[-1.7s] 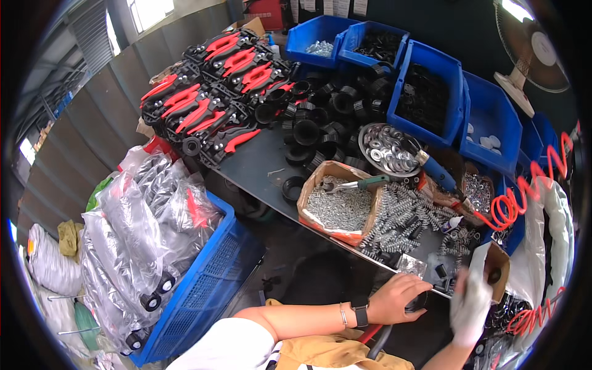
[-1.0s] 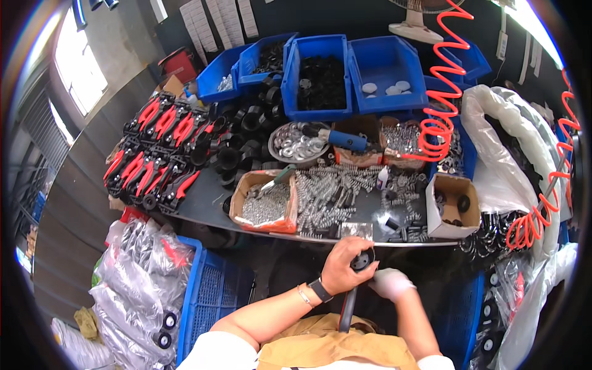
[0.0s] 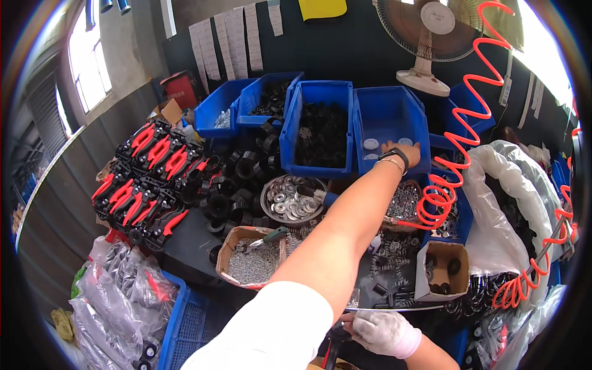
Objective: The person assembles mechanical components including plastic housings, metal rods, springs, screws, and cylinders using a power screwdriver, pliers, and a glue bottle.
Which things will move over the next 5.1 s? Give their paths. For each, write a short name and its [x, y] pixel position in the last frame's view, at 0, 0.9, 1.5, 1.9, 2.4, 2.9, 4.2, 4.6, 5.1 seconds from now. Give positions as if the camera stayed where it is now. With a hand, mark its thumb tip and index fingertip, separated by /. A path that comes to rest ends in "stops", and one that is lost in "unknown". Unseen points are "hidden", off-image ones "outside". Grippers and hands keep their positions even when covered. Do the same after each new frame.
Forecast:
black caulking gun body with red trigger and metal rod: [339, 331] [337, 330] [337, 330] [337, 330] [337, 330] [337, 330] [346, 331] [343, 331] [340, 348]
white plastic plunger disc: [404, 142] [248, 148] [276, 201] [304, 252] [348, 322] [344, 324] [351, 318] [350, 321] [343, 339]
round metal washer: hidden hidden hidden hidden [348, 322] hidden [352, 316] [349, 325] [343, 338]
small metal nut: hidden hidden hidden hidden hidden hidden [340, 323] [345, 316] [343, 337]
left hand: [416, 147]/[404, 146] [242, 150]/[243, 139] [278, 206]/[273, 200] [266, 188]/[264, 184] [330, 329]/[343, 328] [348, 332]/[340, 312] [351, 326]/[342, 294] [350, 326]/[335, 290] [349, 352]/[343, 307]
right hand: [349, 335]/[349, 327] [374, 340]/[364, 321] [360, 315]/[359, 311] [359, 313]/[357, 313] [388, 188]/[388, 185] [398, 194]/[399, 192] [342, 351]/[344, 325] [364, 328]/[342, 326] [375, 332]/[379, 317]

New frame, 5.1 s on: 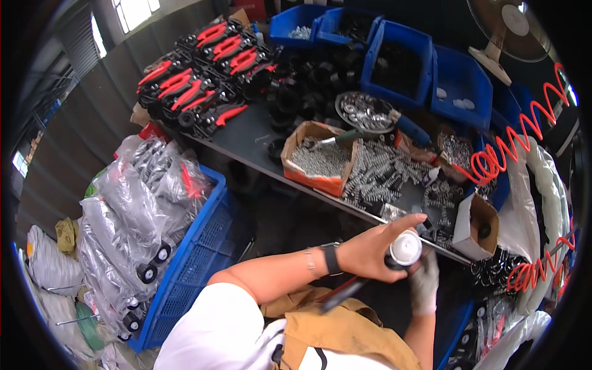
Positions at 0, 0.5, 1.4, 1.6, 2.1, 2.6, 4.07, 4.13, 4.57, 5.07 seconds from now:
black caulking gun body with red trigger and metal rod: [396, 261] [404, 163] [386, 180] [366, 183] [413, 226] [445, 277] [424, 262] [415, 262] [394, 234] [395, 223]
white plastic plunger disc: [405, 248] [390, 93] outside [232, 65] [316, 38] [370, 117] [290, 69] [277, 69] [347, 57] [416, 114]
black plastic housing cover: hidden hidden hidden hidden [537, 197] [464, 293] [424, 283] [418, 281] [394, 257] [390, 233]
left hand: [400, 269]/[420, 206] [369, 199]/[375, 156] [394, 235]/[388, 202] [387, 234]/[385, 230] [411, 270]/[408, 271] [425, 303]/[419, 309] [413, 297]/[433, 270] [411, 294]/[427, 269] [395, 248]/[400, 236] [363, 181]/[357, 172]
right hand: [412, 264]/[416, 252] [418, 299]/[415, 300] [444, 259]/[437, 258] [534, 199]/[534, 201] [527, 204]/[542, 192] [449, 294]/[476, 273] [428, 295]/[437, 290] [422, 291]/[434, 286] [442, 285]/[435, 289] [466, 286]/[482, 293]

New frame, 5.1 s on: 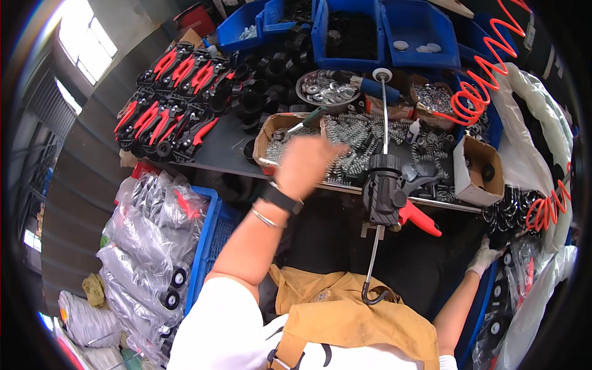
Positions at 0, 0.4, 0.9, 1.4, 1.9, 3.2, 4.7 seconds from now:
black pneumatic screwdriver: [498, 240] [493, 257] [493, 262] [429, 263] [437, 282] [430, 190] [471, 188]
small silver screw: hidden hidden hidden [363, 237] [367, 244] [353, 188] hidden
left hand: [342, 158]/[335, 150] [295, 148]/[291, 147] [309, 139]/[313, 143] [352, 226]/[362, 241] [361, 228]/[370, 245] [345, 195]/[353, 211] [349, 201]/[353, 219]
right hand: [487, 235]/[505, 238] [483, 263]/[497, 259] [514, 280]/[535, 218] [403, 279]/[488, 203] [408, 296]/[495, 231] [432, 226]/[456, 136] [471, 185]/[493, 143]

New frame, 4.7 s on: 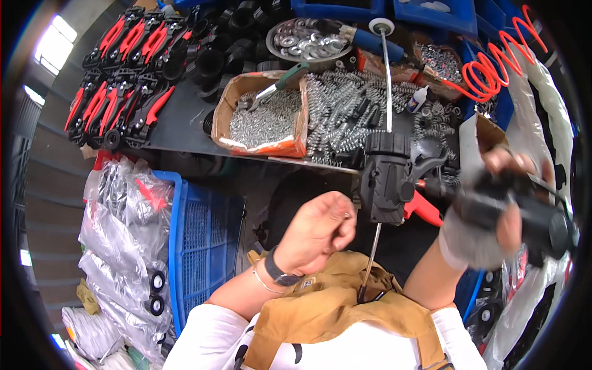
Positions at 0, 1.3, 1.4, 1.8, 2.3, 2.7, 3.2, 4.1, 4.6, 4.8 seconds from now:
black caulking gun body with red trigger and metal rod: [388, 178] [388, 178] [389, 176] [389, 175] [378, 176] [383, 166] [379, 190] [517, 296] [489, 335] [483, 332]
white plastic plunger disc: [381, 26] [381, 26] [380, 29] [379, 28] [400, 33] [410, 39] [398, 37] [515, 304] [500, 366] hidden
black plastic housing cover: [384, 193] [384, 193] [386, 192] [387, 191] [368, 188] [361, 168] [360, 178] [496, 271] [458, 291] [446, 296]
black pneumatic screwdriver: [509, 211] [480, 290] [477, 273] [476, 246] [496, 243] [493, 239] hidden hidden hidden hidden
small silver screw: [347, 216] [371, 239] [370, 230] [368, 227] hidden hidden hidden hidden hidden hidden
long black cylinder barrel: hidden hidden hidden hidden hidden hidden [293, 357] outside outside hidden
left hand: [344, 196]/[349, 215] [345, 162]/[342, 185] [377, 173]/[352, 195] [383, 172]/[361, 198] [281, 124]/[276, 114] [360, 153]/[347, 122] [378, 127]/[377, 115] [508, 264]/[550, 225] [467, 321]/[505, 332] [462, 304]/[504, 331]
right hand: [514, 213]/[537, 156] [454, 316]/[528, 224] [464, 282]/[518, 182] [453, 249]/[497, 156] [478, 242]/[489, 241] [478, 248]/[493, 247] outside outside/[317, 366] unknown

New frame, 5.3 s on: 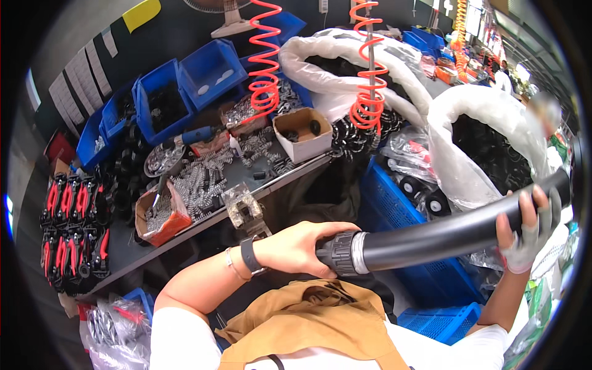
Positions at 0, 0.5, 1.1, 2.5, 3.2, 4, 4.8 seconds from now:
black caulking gun body with red trigger and metal rod: [339, 253] [278, 156] [162, 183] [138, 206] [130, 221] [129, 207] [260, 223]
black plastic housing cover: [325, 253] [260, 152] [146, 193] [123, 212] [117, 224] [115, 209] [264, 221]
long black cylinder barrel: [458, 235] [344, 209] [248, 211] [254, 226] [239, 245] [232, 220] [271, 242]
black ribbed end cap: hidden hidden hidden [344, 223] [336, 242] [321, 214] hidden
left hand: [335, 276]/[358, 233] [274, 186]/[258, 139] [168, 195]/[188, 179] [128, 214]/[144, 201] [124, 225]/[138, 215] [118, 206]/[134, 199] [251, 247]/[239, 204]
right hand: [511, 205]/[501, 213] [377, 255]/[384, 220] [293, 227]/[276, 198] [345, 248]/[341, 209] [330, 263]/[334, 247] [319, 244]/[316, 205] [288, 253]/[257, 249]

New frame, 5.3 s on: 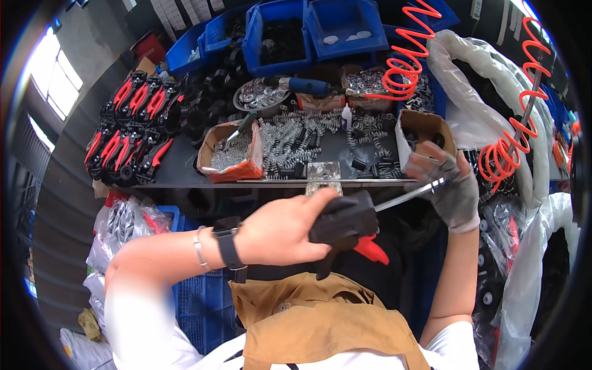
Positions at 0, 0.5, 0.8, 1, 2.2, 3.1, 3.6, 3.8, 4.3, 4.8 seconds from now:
black caulking gun body with red trigger and metal rod: [344, 222] [341, 30] [559, 146] [554, 229] [545, 296] [492, 153] [487, 133] [511, 34] outside [84, 241]
black plastic housing cover: [348, 216] [338, 19] [569, 133] [565, 227] hidden [494, 131] [495, 115] [514, 14] hidden hidden
long black cylinder barrel: [338, 248] [321, 153] [492, 208] [470, 255] [475, 285] [482, 278] [475, 252] [510, 222] [333, 132] [121, 247]
black ribbed end cap: hidden [306, 266] [419, 243] [405, 259] [420, 263] hidden hidden [421, 351] [314, 279] [173, 259]
clear plastic bag: hidden hidden [478, 126] [478, 126] [475, 118] [454, 65] [465, 155] [483, 65] [290, 124] [103, 246]
left hand: [326, 245]/[331, 192] [373, 59]/[347, 34] [480, 91]/[476, 97] [455, 128]/[458, 122] [469, 96]/[466, 83] [433, 58]/[472, 35] [455, 196]/[455, 172] [411, 123]/[405, 109] [316, 281]/[320, 268] [129, 244]/[120, 243]
right hand: [450, 151]/[423, 159] [427, 209]/[469, 166] [434, 229]/[474, 209] [422, 256]/[454, 241] [426, 272]/[467, 259] [447, 359]/[456, 313] [524, 240]/[495, 213] [484, 315]/[458, 292] [289, 247]/[292, 194] [180, 276]/[163, 244]

